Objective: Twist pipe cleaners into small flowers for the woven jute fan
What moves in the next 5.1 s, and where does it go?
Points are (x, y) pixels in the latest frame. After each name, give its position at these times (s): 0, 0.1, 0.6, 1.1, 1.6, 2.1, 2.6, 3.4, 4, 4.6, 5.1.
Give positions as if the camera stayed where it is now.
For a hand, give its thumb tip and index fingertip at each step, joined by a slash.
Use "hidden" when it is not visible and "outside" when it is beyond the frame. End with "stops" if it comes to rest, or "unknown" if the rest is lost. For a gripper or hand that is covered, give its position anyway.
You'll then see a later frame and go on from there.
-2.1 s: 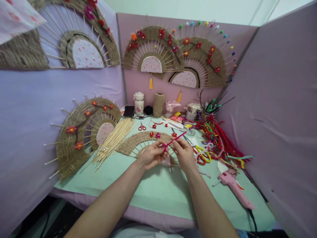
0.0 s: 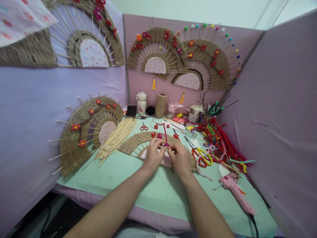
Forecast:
right hand: (170, 147)/(169, 151) (169, 147)/(169, 151) (169, 147)/(169, 152) (170, 145)/(168, 147) (173, 144)/(174, 147) (173, 146)/(174, 146) (173, 145)/(174, 145) (172, 144)/(170, 146) (171, 145)/(169, 144) (170, 147)/(169, 146) (172, 148)/(169, 149)

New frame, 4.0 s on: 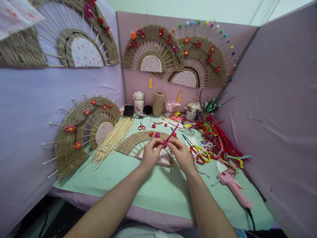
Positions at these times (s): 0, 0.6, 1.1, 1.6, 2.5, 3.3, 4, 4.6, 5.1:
magenta pipe cleaner: (165, 143) (165, 145) (166, 146) (165, 144) (166, 145) (168, 149) (164, 144) stops
left hand: (164, 145)/(164, 144) (165, 145)/(164, 144) (167, 147)/(166, 147) (163, 144)/(164, 143) (166, 145)/(167, 144) (169, 150)/(168, 148) (163, 144)/(163, 142) (164, 143)/(163, 142) (165, 146)/(165, 144)
right hand: (168, 143)/(166, 143) (167, 146)/(166, 144) (169, 147)/(167, 147) (169, 143)/(168, 143) (169, 145)/(166, 141) (169, 147)/(167, 148) (167, 148)/(165, 146) (169, 146)/(166, 146) (167, 149)/(166, 151)

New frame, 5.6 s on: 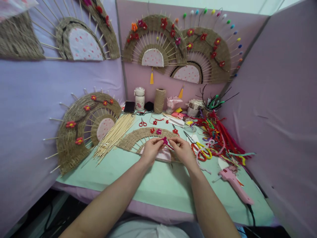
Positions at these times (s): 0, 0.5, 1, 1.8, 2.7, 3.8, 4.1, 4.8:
magenta pipe cleaner: (165, 141) (167, 143) stops
left hand: (166, 141)/(165, 139) (167, 145)/(168, 144) (168, 143)/(168, 142) (170, 146)/(167, 141) (171, 147)/(169, 143) (169, 146)/(166, 146) (167, 141)/(165, 142) (167, 145)/(166, 145)
right hand: (171, 141)/(168, 141) (169, 145)/(169, 148) (170, 142)/(170, 146) (171, 145)/(169, 146) (171, 144)/(170, 144) (169, 148)/(168, 149) (171, 143)/(170, 142) (169, 144)/(167, 144)

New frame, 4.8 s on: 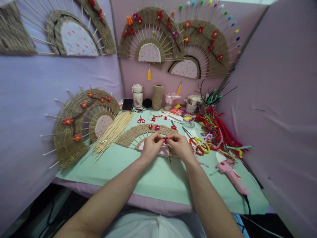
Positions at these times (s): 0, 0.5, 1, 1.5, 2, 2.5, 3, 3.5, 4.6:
left hand: (164, 140)/(164, 140) (164, 137)/(163, 135) (165, 138)/(164, 137) (164, 138)/(164, 136) (164, 137)/(163, 136) (163, 137)/(163, 137) (160, 131)/(161, 134) (165, 137)/(163, 135) (164, 136)/(163, 136)

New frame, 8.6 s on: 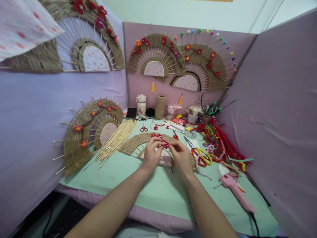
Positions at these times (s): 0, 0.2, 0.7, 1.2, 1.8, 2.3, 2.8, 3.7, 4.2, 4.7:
left hand: (164, 145)/(167, 145) (163, 145)/(167, 145) (164, 145)/(166, 145) (166, 146)/(166, 146) (167, 146)/(165, 148) (166, 146)/(166, 147) (164, 148)/(166, 150) (170, 150)/(169, 152) (167, 151)/(167, 152) (165, 150)/(166, 150)
right hand: (169, 145)/(169, 145) (170, 145)/(169, 145) (169, 145)/(168, 146) (168, 145)/(168, 146) (169, 146)/(167, 146) (169, 145)/(168, 146) (169, 147)/(169, 150) (171, 149)/(169, 149) (171, 149)/(171, 152) (170, 149)/(170, 152)

